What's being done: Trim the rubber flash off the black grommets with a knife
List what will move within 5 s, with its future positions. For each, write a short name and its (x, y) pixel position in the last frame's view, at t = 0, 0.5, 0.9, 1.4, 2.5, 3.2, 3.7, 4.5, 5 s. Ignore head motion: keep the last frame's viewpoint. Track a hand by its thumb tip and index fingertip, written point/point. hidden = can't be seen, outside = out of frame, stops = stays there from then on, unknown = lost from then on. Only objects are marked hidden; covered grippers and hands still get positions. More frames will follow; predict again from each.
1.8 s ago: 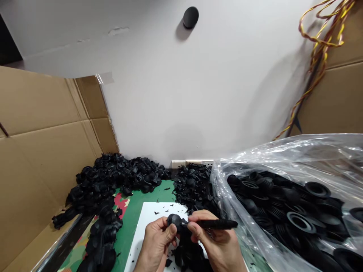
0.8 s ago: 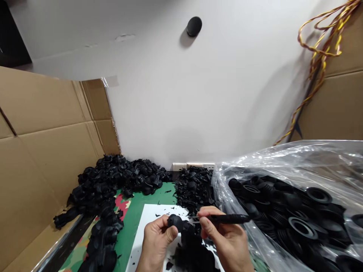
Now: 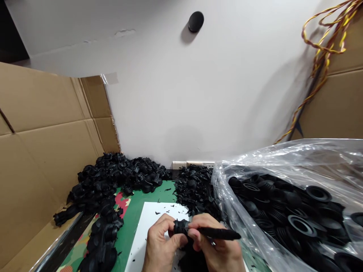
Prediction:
black ribbed rubber grommet: (180, 228) (182, 229) (183, 231) (185, 231) (186, 232) (174, 226) (175, 230) (167, 221) (127, 203)
black-handled trimming knife: (214, 233) (214, 227) (212, 232) (222, 213) (223, 209) (185, 226) (177, 237) (190, 219) (210, 216)
left hand: (186, 233)/(181, 242) (187, 236)/(182, 244) (188, 236)/(182, 246) (187, 243)/(183, 248) (187, 241)/(182, 245) (175, 219)/(172, 215) (179, 221)/(176, 221) (176, 220)/(169, 211) (128, 195)/(134, 199)
right hand: (193, 229)/(189, 231) (195, 229)/(192, 228) (193, 230)/(189, 234) (204, 212)/(203, 212) (209, 205)/(208, 205) (185, 231)/(179, 224) (186, 229)/(183, 235) (196, 221)/(194, 228) (207, 219)/(209, 226)

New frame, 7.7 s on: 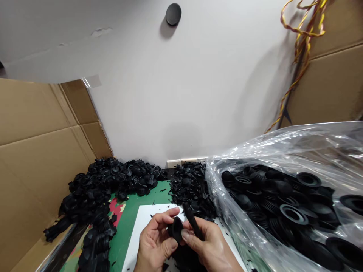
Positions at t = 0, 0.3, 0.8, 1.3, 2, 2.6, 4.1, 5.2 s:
black-handled trimming knife: (193, 222) (198, 214) (196, 216) (193, 217) (194, 217) (194, 214) (201, 209) (198, 213)
left hand: (177, 237)/(171, 223) (185, 240)/(176, 238) (183, 236)/(174, 235) (188, 240)/(180, 239) (189, 243)/(179, 241) (182, 234)/(170, 229) (175, 231)/(166, 221) (177, 235)/(169, 221)
right hand: (178, 228)/(180, 237) (183, 226)/(184, 230) (182, 229)/(181, 228) (181, 228)/(184, 234) (179, 226)/(185, 235) (184, 233)/(181, 232) (186, 213)/(190, 225) (183, 220)/(183, 221)

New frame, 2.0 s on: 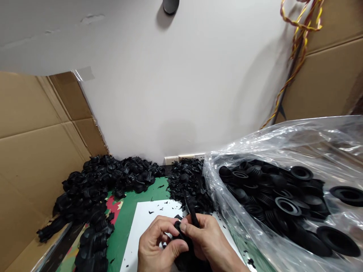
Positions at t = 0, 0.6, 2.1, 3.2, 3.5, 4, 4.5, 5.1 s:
black ribbed rubber grommet: (179, 228) (176, 229) (171, 223) (171, 225) (173, 229) (175, 228) stops
black-handled trimming knife: (192, 213) (192, 210) (200, 204) (197, 209) (190, 217) (189, 219) (195, 213) (193, 215)
left hand: (188, 239)/(178, 237) (181, 231)/(168, 226) (174, 228)/(164, 218) (176, 231)/(167, 217) (179, 235)/(172, 219) (179, 234)/(175, 218) (179, 235)/(175, 220) (181, 237)/(178, 221)
right hand: (177, 222)/(184, 231) (183, 229)/(180, 228) (184, 209)/(189, 221) (181, 217)/(182, 217) (177, 224)/(180, 234) (179, 227)/(178, 235) (182, 217)/(190, 234) (182, 221)/(185, 233)

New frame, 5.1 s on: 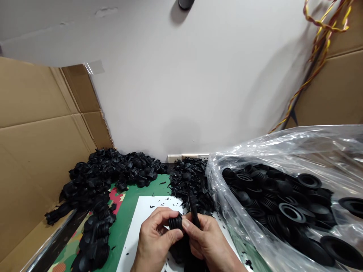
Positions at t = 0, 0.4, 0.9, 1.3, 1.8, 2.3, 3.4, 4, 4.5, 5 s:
black ribbed rubber grommet: (176, 223) (173, 224) (168, 229) (169, 228) (169, 229) stops
black-handled trimming knife: (194, 212) (193, 213) (214, 204) (213, 216) (207, 219) (226, 211) (211, 214) (210, 220) (210, 244) (219, 206)
left hand: (180, 230)/(178, 215) (175, 226)/(176, 222) (172, 226)/(175, 226) (171, 227)/(176, 227) (173, 227)/(179, 230) (176, 230)/(180, 229) (172, 228)/(176, 225) stops
right hand: (183, 216)/(185, 228) (180, 217)/(184, 233) (202, 205)/(193, 200) (189, 219)/(189, 215) (186, 221)/(186, 221) (202, 206)/(201, 207) (190, 216)/(190, 218) (190, 223)/(188, 222) (190, 224)/(185, 228) (202, 204)/(198, 207)

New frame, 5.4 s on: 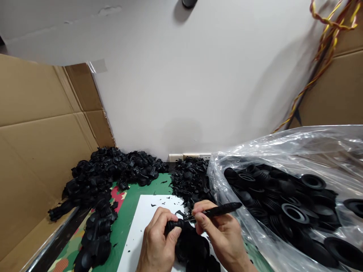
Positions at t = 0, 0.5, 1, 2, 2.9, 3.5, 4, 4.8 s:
black-handled trimming knife: (216, 211) (211, 219) (225, 211) (210, 221) (215, 216) (206, 210) (211, 212) (210, 222)
right hand: (197, 211)/(194, 215) (192, 220)/(189, 221) (203, 207)/(201, 210) (190, 223)/(187, 220) (196, 218)/(193, 219) (188, 214)/(188, 226) (195, 214)/(191, 219) (190, 222)/(186, 224)

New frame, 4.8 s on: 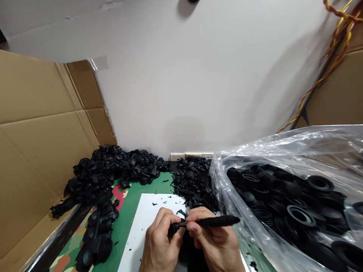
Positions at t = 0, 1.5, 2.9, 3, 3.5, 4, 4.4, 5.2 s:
black-handled trimming knife: (212, 222) (214, 206) (227, 218) (225, 208) (216, 218) (214, 241) (225, 202) (206, 207)
left hand: (181, 226)/(183, 228) (173, 224)/(178, 223) stops
right hand: (192, 221)/(188, 224) (199, 213)/(194, 208) (202, 211)/(201, 212) (205, 206)/(205, 204) (194, 221)/(193, 222) (191, 230)/(186, 236) (208, 200)/(208, 202) (188, 208)/(194, 221)

